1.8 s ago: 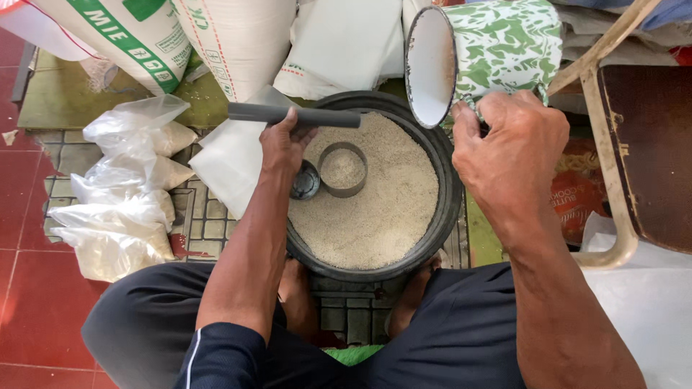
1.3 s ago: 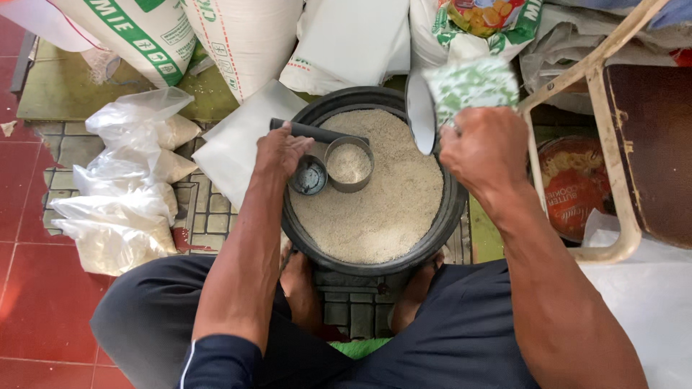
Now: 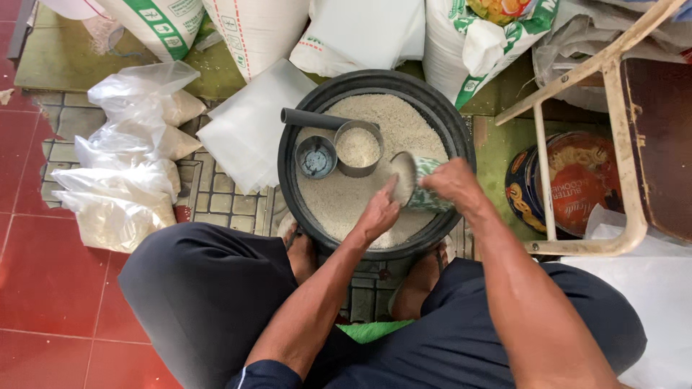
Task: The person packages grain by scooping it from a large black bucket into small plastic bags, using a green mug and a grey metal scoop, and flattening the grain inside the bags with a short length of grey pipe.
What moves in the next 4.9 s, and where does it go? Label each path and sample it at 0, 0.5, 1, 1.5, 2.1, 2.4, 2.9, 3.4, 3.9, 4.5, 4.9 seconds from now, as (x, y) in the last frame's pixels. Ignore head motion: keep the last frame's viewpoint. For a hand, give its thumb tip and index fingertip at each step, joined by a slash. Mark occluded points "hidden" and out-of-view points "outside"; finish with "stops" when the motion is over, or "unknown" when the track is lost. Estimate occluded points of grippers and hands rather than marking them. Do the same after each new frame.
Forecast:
green and white enamel mug: (419, 182) (437, 149) (427, 118) (427, 111) (416, 82) (415, 81) (433, 74) (428, 74) (429, 66) (435, 65) (422, 62)
left hand: (397, 207)/(397, 175) (360, 174)/(372, 166) (281, 142)/(291, 139) (314, 222)/(307, 226) (318, 240)/(315, 245) (320, 242)/(319, 250) (321, 244)/(322, 250) (319, 245)/(320, 251) (321, 244)/(321, 252) (318, 252)/(321, 260) (319, 253)/(323, 261)
right hand: (422, 192)/(430, 195) (441, 159)/(465, 165) (438, 129)/(449, 140) (427, 116)/(446, 136) (412, 100)/(426, 120) (408, 106)/(427, 124) (424, 97)/(437, 122) (420, 99)/(439, 123) (419, 99)/(434, 124) (424, 103)/(440, 124) (411, 101)/(428, 123)

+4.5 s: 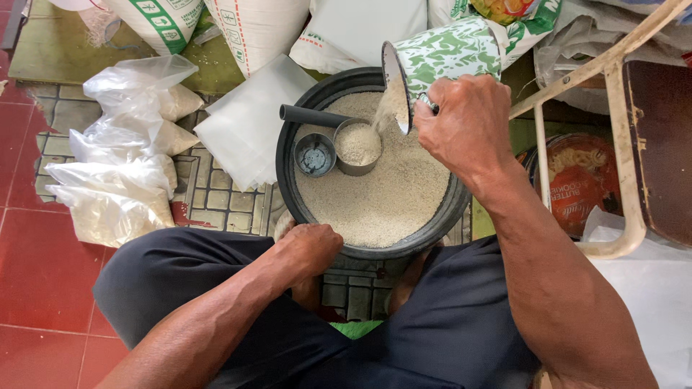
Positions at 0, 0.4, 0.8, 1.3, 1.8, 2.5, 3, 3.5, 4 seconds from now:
green and white enamel mug: (440, 63) (426, 60) (429, 57) (430, 55) (421, 54) (425, 61) (423, 58) (436, 120) (422, 140)
left hand: (317, 251)/(320, 259) (318, 252)/(322, 260) (316, 253)/(318, 263) (315, 252)/(318, 262) (318, 252)/(321, 260) (293, 226)/(300, 245) (319, 251)/(321, 260) (327, 248)/(327, 257) (315, 242)/(317, 247)
right hand: (428, 101)/(444, 124) (415, 100)/(432, 122) (419, 94)/(433, 116) (415, 97)/(430, 113) (409, 97)/(426, 113) (408, 104)/(427, 121) (409, 101)/(417, 119) (452, 123)/(460, 132) (438, 143)/(439, 155)

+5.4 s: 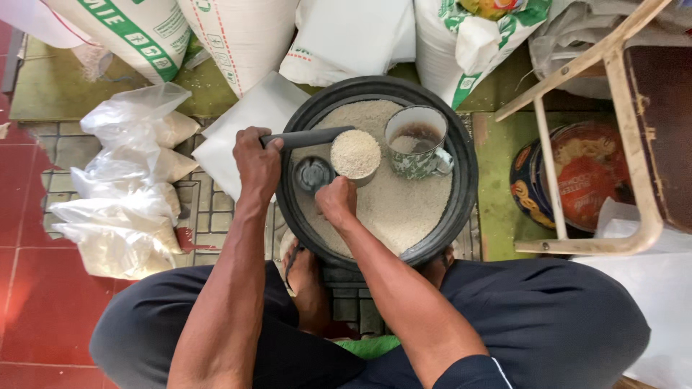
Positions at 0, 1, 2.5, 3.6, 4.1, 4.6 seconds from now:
short grey pipe: (305, 138) (318, 148) (318, 163) (332, 176) (316, 124) (335, 120)
small dark metal measuring cup: (314, 175) (406, 195) stops
left hand: (278, 135)/(267, 130) (279, 169)/(276, 164) (283, 191)/(275, 187) (292, 201)/(285, 191) (287, 155)/(280, 146) (304, 125)/(282, 106)
right hand: (326, 186)/(323, 197) (385, 149)/(378, 155) (305, 192)/(297, 174) (311, 193)/(307, 182) (314, 172)/(291, 149) (339, 190)/(330, 170)

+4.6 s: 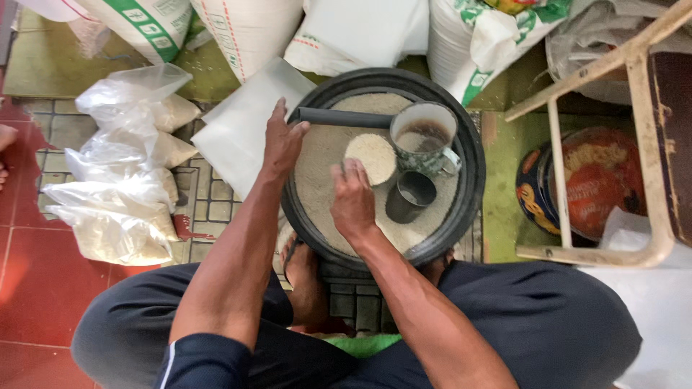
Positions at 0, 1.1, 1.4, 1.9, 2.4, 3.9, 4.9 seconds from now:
short grey pipe: (342, 118) (348, 141) stops
empty clear plastic bag: (240, 128) (240, 128) (240, 128) (246, 118) (243, 79) (475, 104) (372, 47)
left hand: (308, 120)/(286, 99) (256, 199)/(248, 193) (240, 199)/(234, 200) (267, 150)/(264, 157) (196, 81)/(189, 76) (308, 104)/(315, 97) (205, 64)/(193, 73)
right hand: (341, 189)/(333, 169) (368, 162)/(366, 154) (367, 162)/(365, 154) (367, 161)/(367, 152) (356, 144)/(354, 132) (613, 34)/(595, 15) (533, 32)/(548, 20)

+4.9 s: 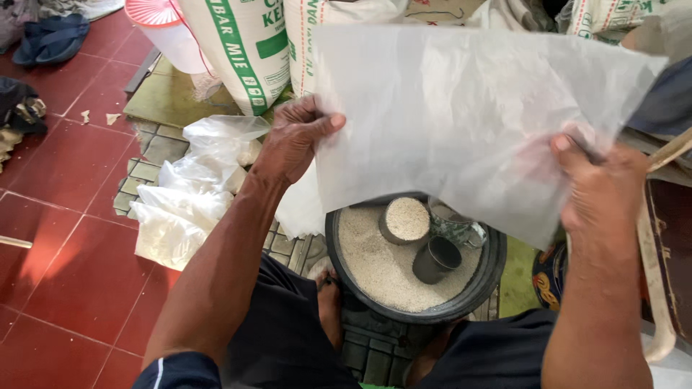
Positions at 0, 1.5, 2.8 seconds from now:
empty clear plastic bag: (465, 124) (345, 214) (454, 132)
left hand: (341, 118)/(332, 121) (350, 197)/(352, 216) (376, 136)/(378, 119)
right hand: (549, 139)/(560, 134) (374, 195)/(365, 211) (533, 158)/(550, 120)

